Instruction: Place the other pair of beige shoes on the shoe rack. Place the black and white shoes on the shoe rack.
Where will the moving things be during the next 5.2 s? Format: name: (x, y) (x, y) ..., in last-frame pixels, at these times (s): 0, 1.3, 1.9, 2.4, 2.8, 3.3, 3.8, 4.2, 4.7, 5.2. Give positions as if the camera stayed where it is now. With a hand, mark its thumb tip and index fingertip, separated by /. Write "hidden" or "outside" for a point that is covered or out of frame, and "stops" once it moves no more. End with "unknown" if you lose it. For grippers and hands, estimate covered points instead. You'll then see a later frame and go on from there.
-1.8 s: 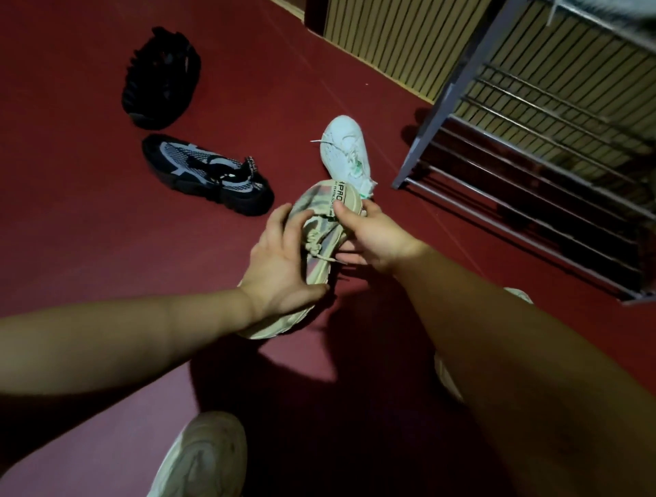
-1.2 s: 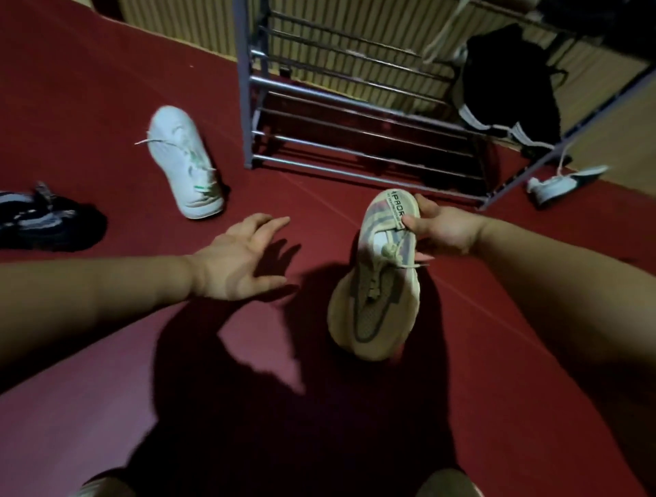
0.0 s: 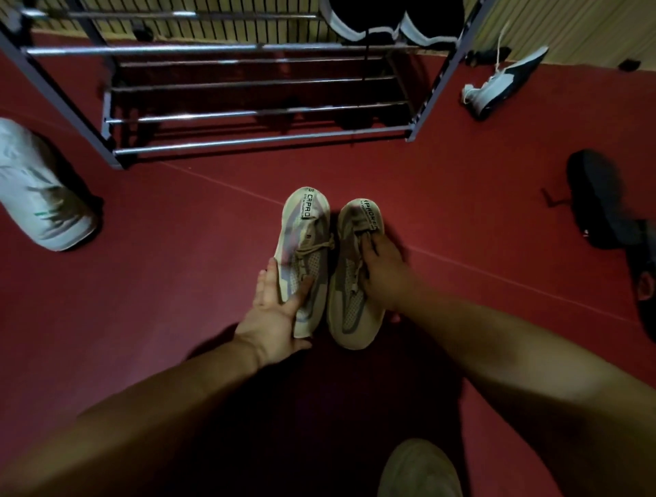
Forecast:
beige sneaker: (303, 261) (329, 211) (298, 100) (313, 109) (331, 106) (345, 93) (343, 101) stops
beige sneaker: (357, 275) (396, 206) (402, 156) (385, 114) (388, 99) stops
black and white sneaker: (600, 197) (600, 197) (600, 197) (600, 197) (600, 197) (600, 197) (600, 197) (591, 202) (532, 224) (550, 221)
left hand: (315, 341)/(310, 268) (363, 259)/(332, 213) (332, 140)/(306, 97) (350, 159)/(317, 106) (356, 147)/(336, 109) (375, 136)/(349, 109) (485, 247)/(448, 192) (482, 254)/(444, 194) stops
right hand: (357, 270)/(366, 230) (381, 264)/(397, 224) (408, 193)/(408, 164) (366, 158)/(376, 141) (375, 122)/(386, 103) (411, 162)/(403, 145) (542, 210)/(587, 185) (585, 224)/(617, 211) (528, 262)/(553, 244) (571, 237)/(564, 243)

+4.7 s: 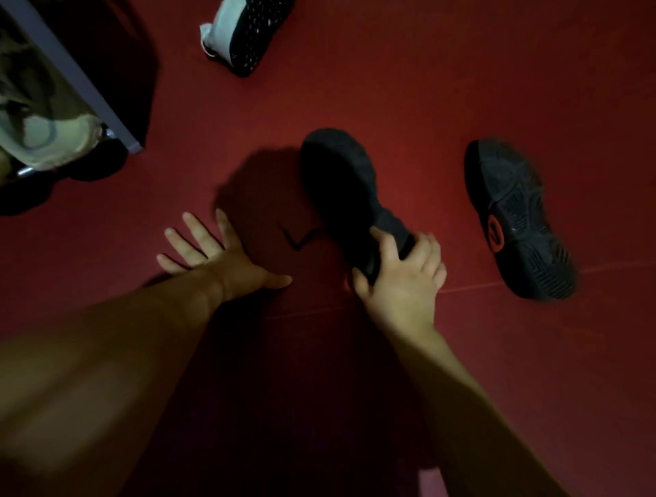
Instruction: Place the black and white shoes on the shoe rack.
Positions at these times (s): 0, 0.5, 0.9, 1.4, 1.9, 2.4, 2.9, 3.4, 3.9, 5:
black and white sneaker: (354, 203) (365, 198) (384, 203) (357, 195) (195, 291) outside outside outside outside outside
left hand: (298, 278)/(221, 214) (297, 282)/(221, 213) (296, 281)/(221, 213) (287, 281)/(223, 210) (5, 454)/outside outside unknown
right hand: (352, 269)/(377, 230) (380, 228)/(380, 234) (403, 213)/(433, 200) (342, 236)/(380, 190) (201, 368)/(204, 269) outside outside outside outside outside

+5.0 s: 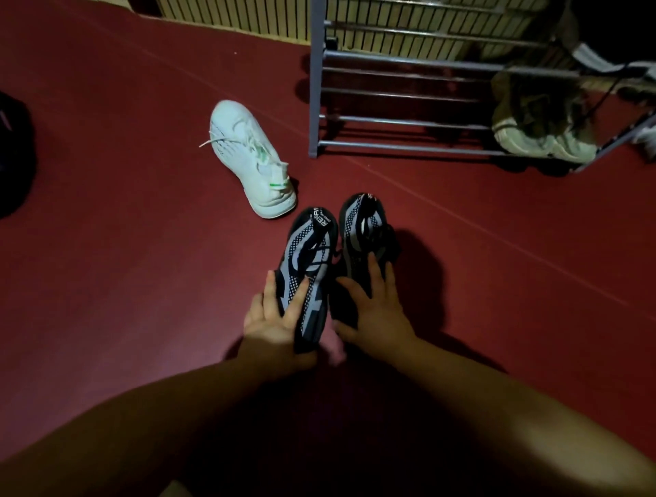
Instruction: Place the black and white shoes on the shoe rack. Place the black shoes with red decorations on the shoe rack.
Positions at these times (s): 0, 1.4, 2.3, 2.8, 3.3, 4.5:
black and white sneaker: (308, 272) (341, 219) (343, 205) (377, 131) (426, 115) hidden
black and white sneaker: (365, 256) (395, 212) (444, 148) (477, 123) (475, 124) (474, 130)
left hand: (321, 344)/(306, 271) (372, 278)/(335, 215) (391, 253)/(351, 203) (425, 167)/(391, 127) (452, 148)/(440, 107) (645, 309)/(632, 262)
right hand: (332, 321)/(338, 271) (382, 277)/(407, 230) (473, 205)/(472, 168) (460, 157)/(476, 141) (461, 168)/(472, 140) outside

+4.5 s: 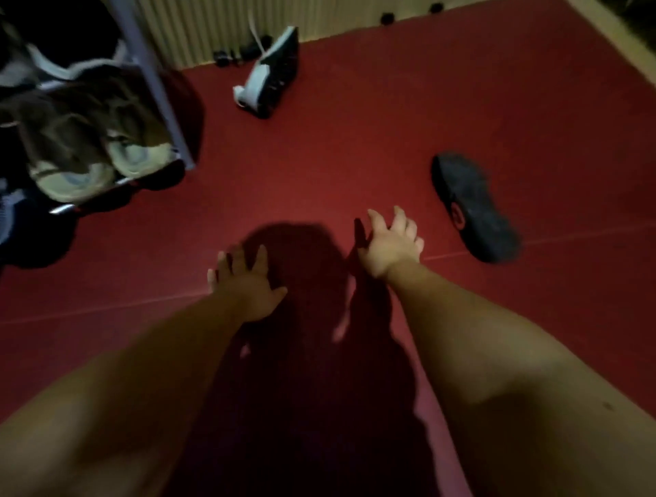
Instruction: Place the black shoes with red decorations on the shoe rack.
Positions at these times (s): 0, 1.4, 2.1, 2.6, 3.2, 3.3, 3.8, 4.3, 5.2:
black shoe with red accents: (474, 207) (389, 219) (111, 326) (11, 455) outside outside outside stops
left hand: (286, 285)/(262, 242) (302, 322)/(291, 265) outside outside outside outside outside outside unknown
right hand: (363, 247)/(374, 208) (375, 245)/(404, 210) (129, 364)/(117, 291) (45, 427)/outside outside outside outside outside unknown

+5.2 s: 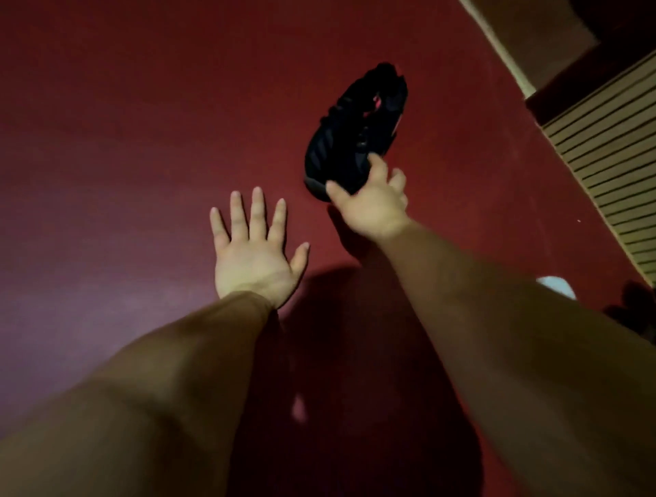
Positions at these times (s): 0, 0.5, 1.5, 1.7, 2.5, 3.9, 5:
black shoe with red accents: (356, 131) (347, 132) (334, 167) (367, 218) outside outside outside
left hand: (307, 239)/(280, 193) (307, 239)/(280, 194) (301, 237)/(275, 192) (299, 238)/(273, 195) outside outside outside
right hand: (327, 181)/(372, 152) (334, 190)/(338, 163) (323, 224)/(360, 174) (366, 272)/(405, 215) outside outside outside

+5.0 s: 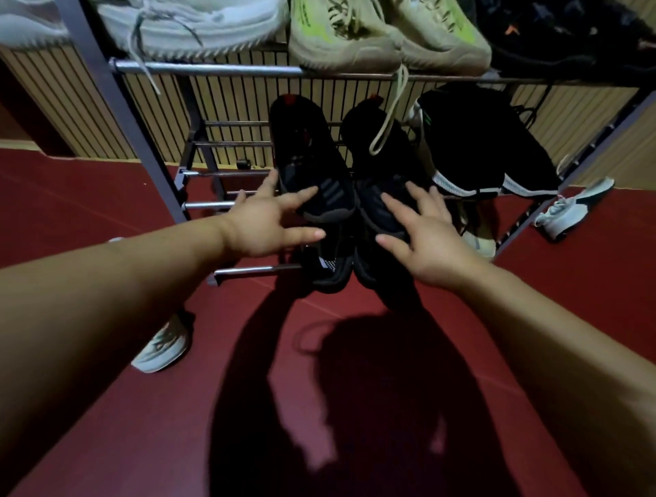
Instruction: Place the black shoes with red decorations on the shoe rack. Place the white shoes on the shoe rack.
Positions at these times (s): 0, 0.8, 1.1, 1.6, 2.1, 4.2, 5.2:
black shoe with red accents: (311, 159) (323, 151) (323, 151) (323, 151) (323, 151) hidden hidden
white sneaker: (159, 343) (159, 343) (159, 343) (96, 321) (218, 427) hidden hidden
white sneaker: (572, 209) (572, 209) (572, 209) (572, 209) (572, 209) (604, 218) (606, 292)
left hand: (323, 230)/(317, 181) (303, 241)/(299, 191) (203, 333)/(185, 283) (193, 351)/(171, 315) (288, 477)/(281, 418) (531, 314)/(518, 287) (532, 315)/(514, 285)
right hand: (375, 233)/(384, 187) (367, 230)/(398, 179) (298, 286)/(276, 239) (287, 339)/(267, 291) (359, 343)/(346, 289) (578, 244)/(592, 238) (569, 310)/(596, 301)

